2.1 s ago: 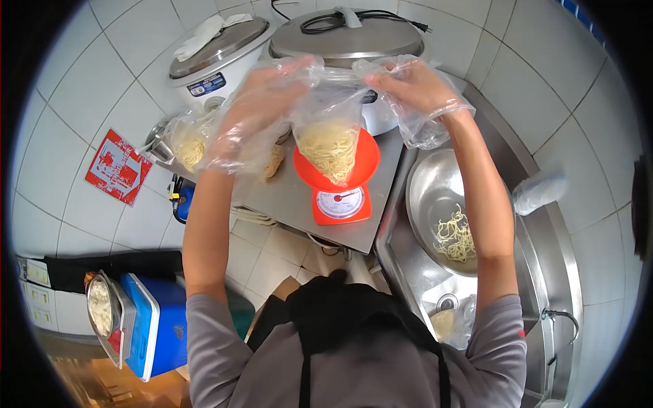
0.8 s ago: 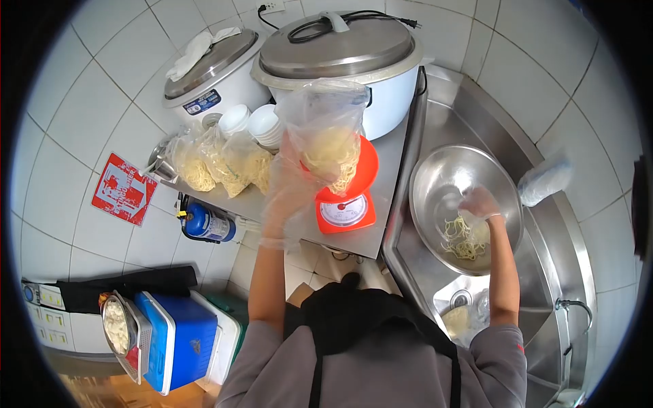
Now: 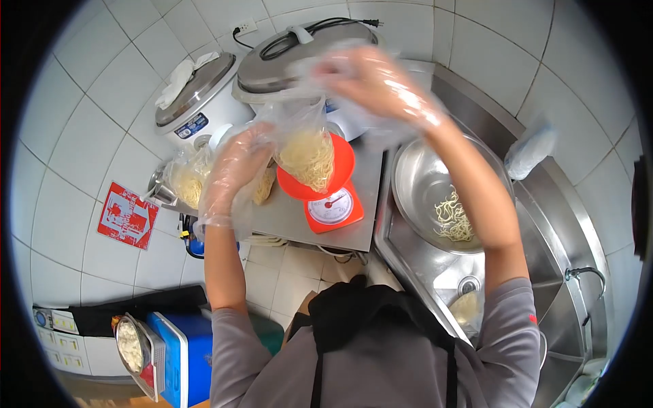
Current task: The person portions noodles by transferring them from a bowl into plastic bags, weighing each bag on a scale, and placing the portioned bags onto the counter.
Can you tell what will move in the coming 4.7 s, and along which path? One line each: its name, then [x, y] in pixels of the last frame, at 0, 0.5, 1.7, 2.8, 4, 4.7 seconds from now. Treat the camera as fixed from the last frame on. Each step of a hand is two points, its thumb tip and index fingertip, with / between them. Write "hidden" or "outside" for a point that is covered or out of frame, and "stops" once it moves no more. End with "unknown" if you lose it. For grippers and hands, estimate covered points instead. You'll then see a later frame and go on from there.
clear bag full of noodles: [305, 151] [303, 153] [301, 152] [301, 152] [300, 159] [256, 184]
left hand: [269, 149]/[266, 126] [264, 135]/[263, 121] [243, 187]/[229, 168] [309, 271]/[309, 270] [272, 123]/[267, 119] [224, 156]/[231, 156]
right hand: [333, 89]/[331, 82] [296, 118]/[303, 112] [471, 114]/[476, 110] [416, 242]/[417, 242] [364, 301]/[366, 273] [389, 297]/[391, 277]

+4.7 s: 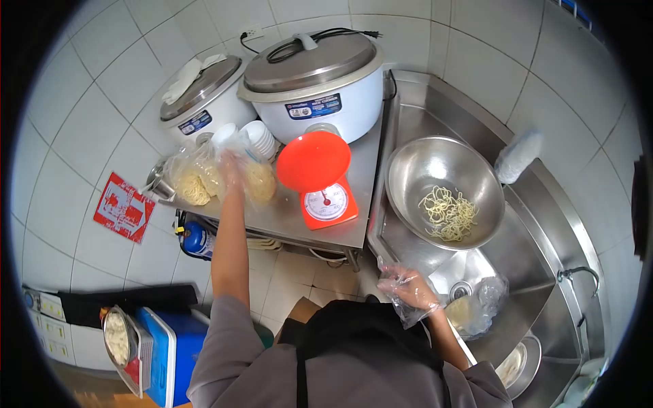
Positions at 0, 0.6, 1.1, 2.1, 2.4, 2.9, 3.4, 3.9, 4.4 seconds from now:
clear bag full of noodles: [256, 177] [267, 170] stops
clear plastic bag: hidden hidden hidden [534, 142] [555, 115] [476, 167] [458, 192] [445, 179] [426, 181]
left hand: [226, 151]/[233, 152] [247, 158]/[252, 154] [224, 210]/[206, 191] [452, 214]/[453, 200] [493, 184]/[495, 148] [467, 176]/[467, 170] [451, 179]/[450, 178] [427, 172]/[429, 168] [409, 177]/[413, 170]
right hand: [382, 288]/[384, 270] [379, 303]/[385, 286] [435, 281]/[468, 246] [544, 125]/[548, 129] [573, 106]/[566, 111] [479, 181]/[484, 176] [467, 195]/[470, 198] [456, 188]/[457, 189] [452, 222]/[458, 214]

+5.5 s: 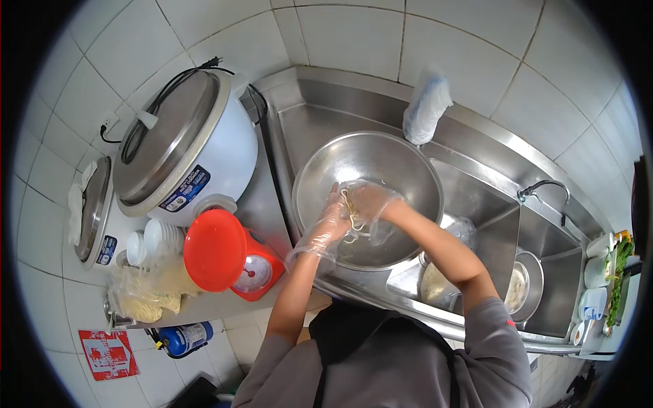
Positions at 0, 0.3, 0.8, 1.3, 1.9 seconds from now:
clear plastic bag: [350, 204] [356, 196] [345, 208] [342, 213] [197, 233]
handful of loose yellow noodles: [354, 211] [355, 202] [345, 220] [348, 229] [220, 244]
left hand: [356, 216]/[353, 185] [347, 210]/[344, 186] [332, 213]/[332, 184] [334, 220]/[331, 194] [168, 234]/[154, 201]
right hand: [357, 209]/[352, 200] [371, 183]/[370, 173] [346, 183]/[341, 172] [335, 184]/[327, 171] [235, 203]/[226, 187]

